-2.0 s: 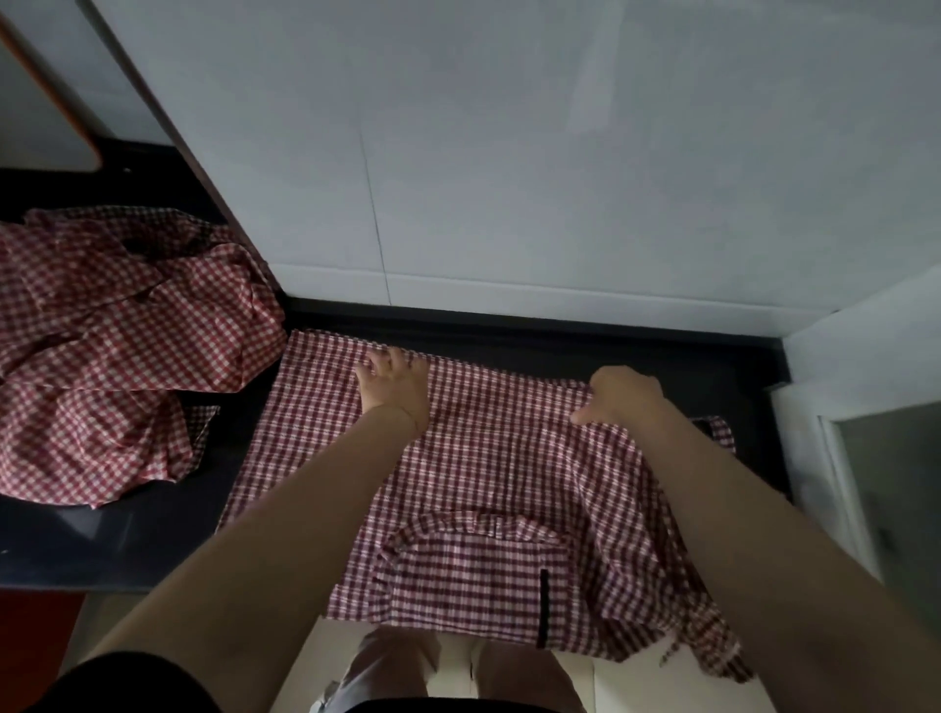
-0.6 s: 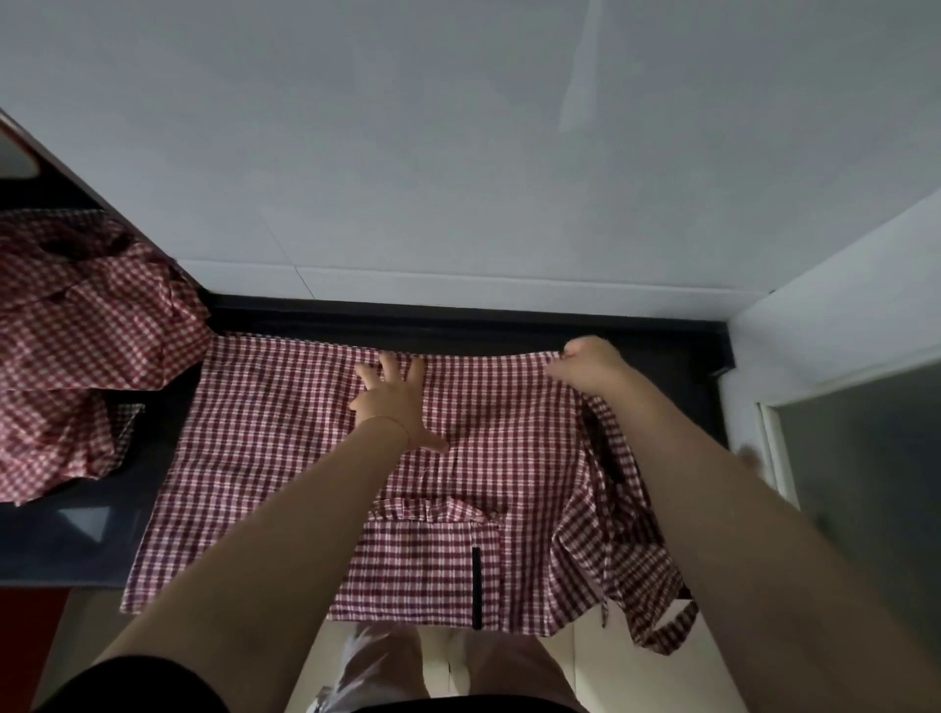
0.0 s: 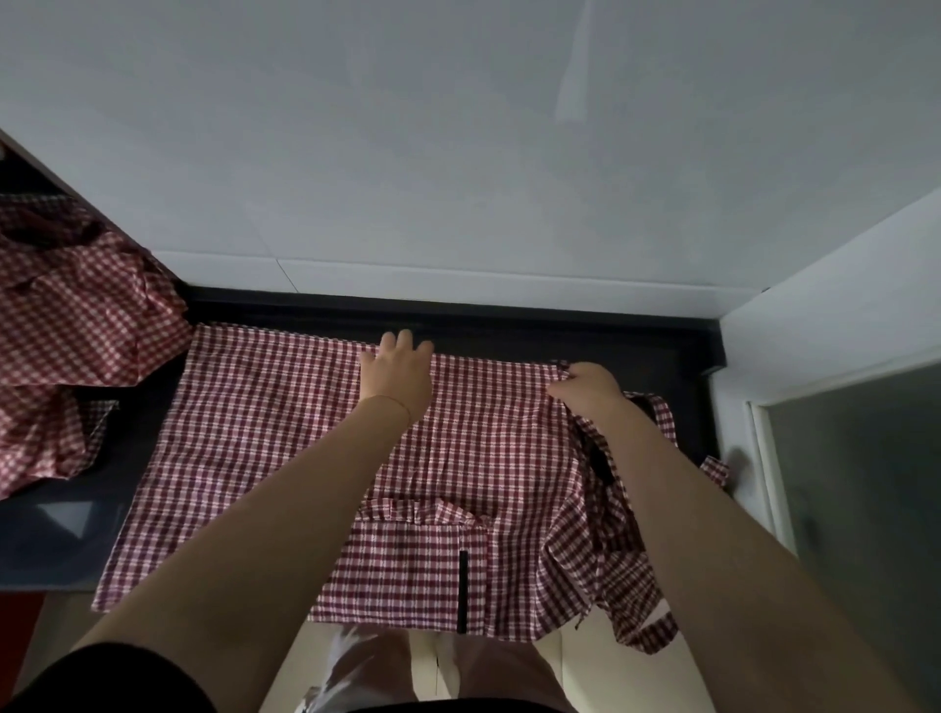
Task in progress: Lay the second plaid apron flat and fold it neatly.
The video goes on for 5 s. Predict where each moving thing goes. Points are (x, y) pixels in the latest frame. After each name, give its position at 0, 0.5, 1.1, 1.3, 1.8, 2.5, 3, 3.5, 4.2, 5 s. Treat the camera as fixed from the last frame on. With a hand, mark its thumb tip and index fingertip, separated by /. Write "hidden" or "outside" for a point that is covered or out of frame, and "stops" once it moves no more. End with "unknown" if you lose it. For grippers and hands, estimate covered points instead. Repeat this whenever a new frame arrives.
red plaid apron: (412, 482) (412, 473) (394, 453) (400, 457) (405, 459) (423, 470) (430, 461) (437, 452) (443, 463) (414, 475)
left hand: (417, 377)/(423, 344) (402, 357)/(401, 332) (470, 416)/(448, 346) (483, 411)/(477, 373) (512, 477)/(495, 421) (530, 492)/(536, 422) (546, 436)/(550, 415) (548, 437)/(554, 406) (586, 481)/(560, 415) (497, 437)/(471, 390)
right hand: (546, 390)/(550, 398) (547, 378)/(555, 389) (701, 330)/(748, 316) (634, 358)/(656, 386) (550, 526)/(570, 461) (655, 532)/(676, 539) (657, 485)/(665, 507) (680, 509)/(676, 507) (735, 457)/(738, 429) (543, 438)/(552, 443)

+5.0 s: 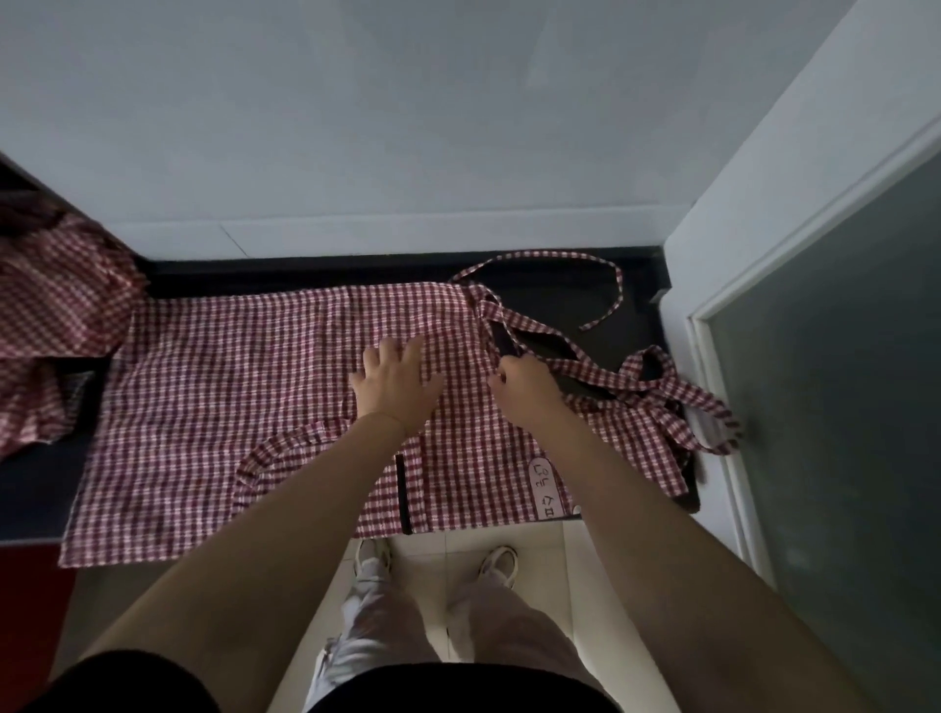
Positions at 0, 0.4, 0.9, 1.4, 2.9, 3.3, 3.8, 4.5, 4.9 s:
red plaid apron: (368, 415) (384, 407) (381, 409) (377, 407) (377, 423) (343, 355) (360, 363) (401, 366) (385, 364)
left hand: (444, 373)/(418, 332) (440, 379)/(396, 325) (438, 390)/(389, 320) (413, 380)/(378, 316) (242, 326)/(245, 327) (155, 251)/(173, 239) (189, 363)/(179, 327) (214, 409)/(230, 384) (168, 373)/(182, 358)
right hand: (490, 371)/(502, 377) (521, 363)/(528, 357) (467, 322)/(488, 331) (523, 316)/(520, 302) (400, 314)/(403, 310) (421, 228)/(425, 221) (389, 340)/(397, 331) (444, 407)/(457, 387) (424, 406)/(428, 384)

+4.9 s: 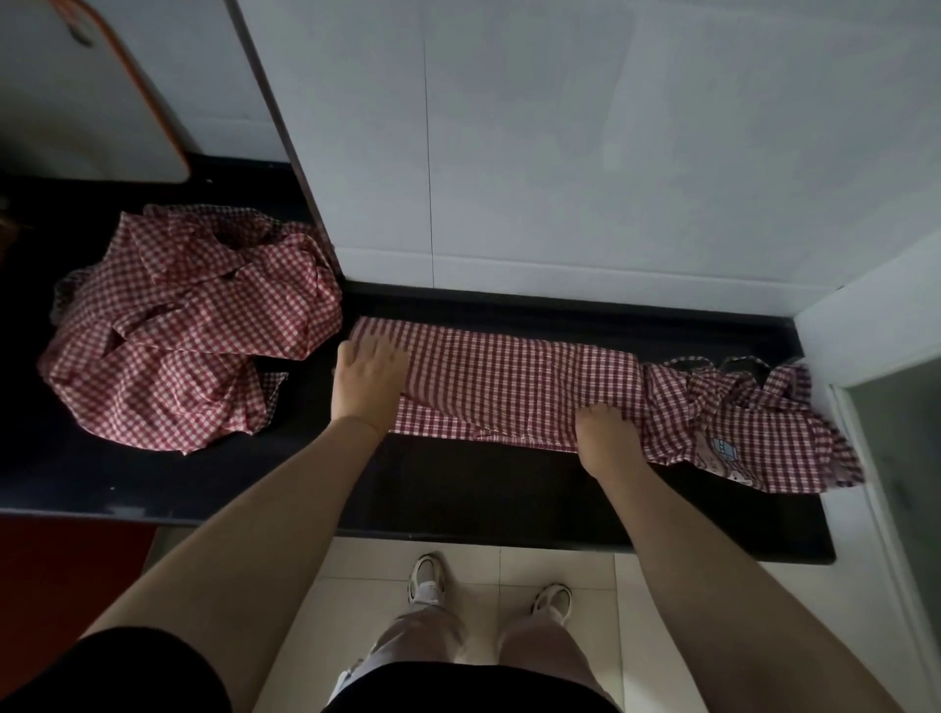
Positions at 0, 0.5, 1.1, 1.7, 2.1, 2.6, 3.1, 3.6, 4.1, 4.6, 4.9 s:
red plaid apron: (566, 397) (560, 399) (551, 398) (538, 415) (544, 418) (554, 418) (552, 431) (548, 417) (543, 417) stops
left hand: (379, 383)/(392, 371) (385, 426)/(397, 405) (436, 431)/(427, 392) (494, 414)/(450, 373) (541, 444)/(515, 366) (560, 449)/(520, 365) (553, 461)/(511, 367) (553, 458)/(507, 366) (585, 447)/(538, 362) (578, 456)/(535, 364) (592, 447)/(549, 367)
right hand: (585, 439)/(585, 418) (539, 427)/(536, 418) (571, 433)/(569, 417) (696, 443)/(722, 425) (590, 407)/(602, 374) (684, 371)/(686, 362) (614, 402)/(624, 409) (711, 374)/(713, 351) (689, 427)/(692, 428) (640, 362)/(633, 359) (625, 382)/(629, 378)

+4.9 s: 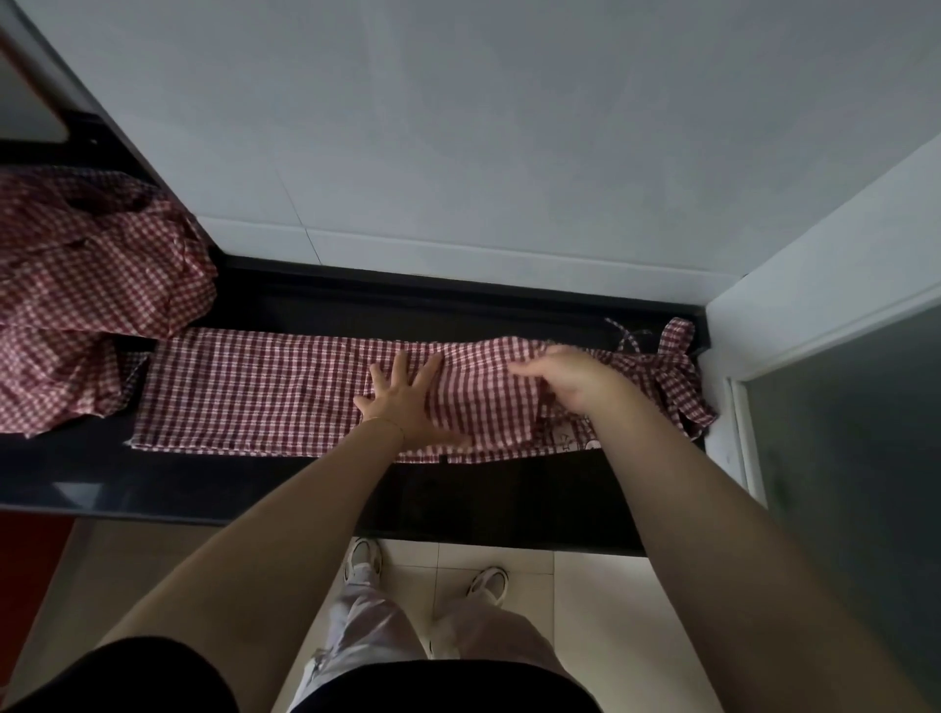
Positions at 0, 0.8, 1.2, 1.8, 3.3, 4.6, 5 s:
red plaid apron: (419, 400) (398, 399) (402, 400) (413, 401) (405, 398) (446, 405) (454, 400)
left hand: (470, 438)/(437, 352) (414, 432)/(421, 347) (470, 419)/(457, 360) (480, 434)/(465, 356) (533, 420)/(521, 359) (430, 401)/(418, 360) (340, 389)/(332, 356)
right hand: (505, 370)/(521, 366) (679, 401)/(685, 379) (609, 420)/(623, 395) (586, 361)/(599, 351) (628, 409)/(628, 405) (504, 401)/(526, 368) (451, 392)/(473, 356)

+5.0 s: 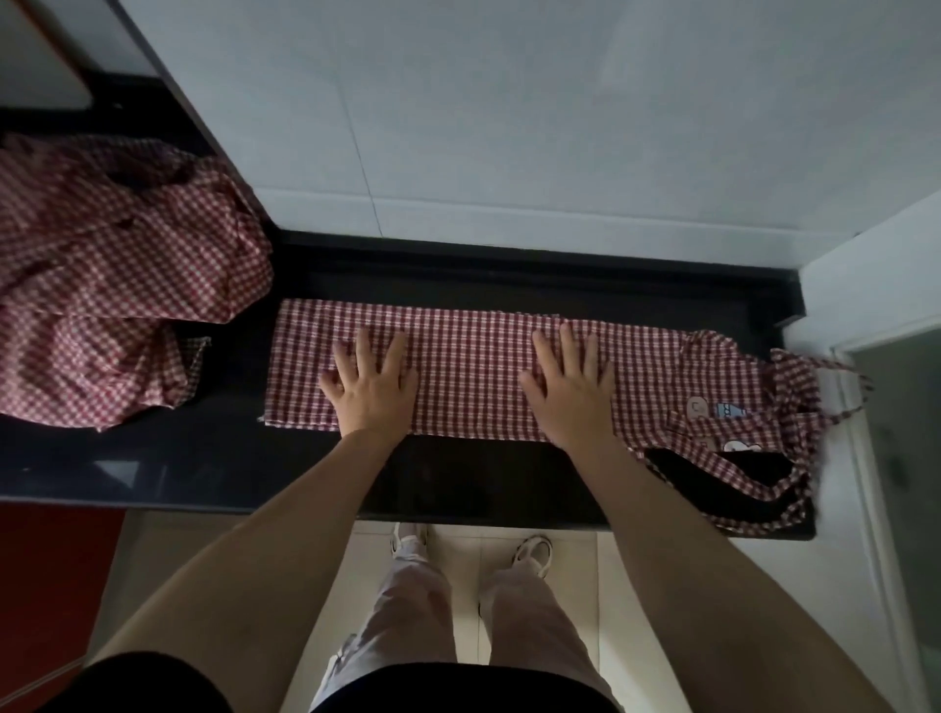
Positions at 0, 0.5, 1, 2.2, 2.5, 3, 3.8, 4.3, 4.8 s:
red plaid apron: (529, 378) (459, 385) (439, 378) (438, 385) (433, 388) (444, 388) (478, 385) (486, 383) (474, 383)
left hand: (408, 371)/(395, 335) (437, 376)/(429, 334) (503, 367)/(506, 324) (567, 448)/(532, 355) (590, 425)/(514, 355) (570, 409)/(550, 332) (698, 405)/(682, 386) (684, 410)/(670, 348) (681, 418)/(665, 351)
right hand: (526, 370)/(546, 330) (446, 383)/(461, 342) (525, 393)/(545, 392) (648, 410)/(641, 403) (748, 387)/(746, 369) (787, 365)/(791, 359) (799, 345)/(813, 342) (714, 375)/(729, 338) (743, 386)/(749, 387)

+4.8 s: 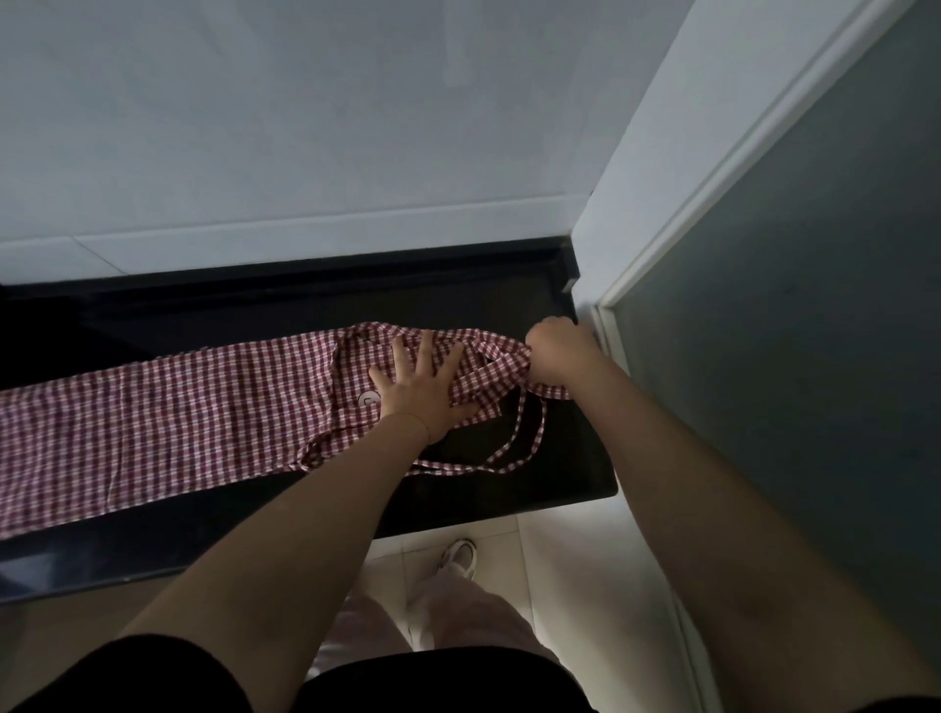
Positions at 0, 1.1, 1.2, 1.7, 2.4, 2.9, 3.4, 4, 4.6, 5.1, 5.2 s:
red plaid apron: (235, 412) (203, 422) (203, 425) (176, 428) (85, 448) (89, 445) (96, 443) (114, 439) (127, 438) (228, 403) (253, 393)
left hand: (477, 403)/(455, 339) (446, 388)/(441, 373) (425, 385)/(413, 366) (371, 365)/(372, 356) (153, 399)/(161, 394) (122, 401)/(139, 421) (202, 383)/(197, 408) (237, 410)/(216, 380) (191, 383)/(183, 320) (295, 410)/(274, 356) (309, 400)/(293, 353)
right hand: (530, 360)/(536, 360) (451, 339)/(449, 343) (488, 328)/(490, 335) (457, 375)/(464, 370) (298, 406)/(316, 394) (292, 400)/(294, 370) (314, 399)/(361, 385) (368, 399)/(387, 348) (292, 454)/(290, 356) (381, 433)/(387, 339) (403, 428)/(411, 336)

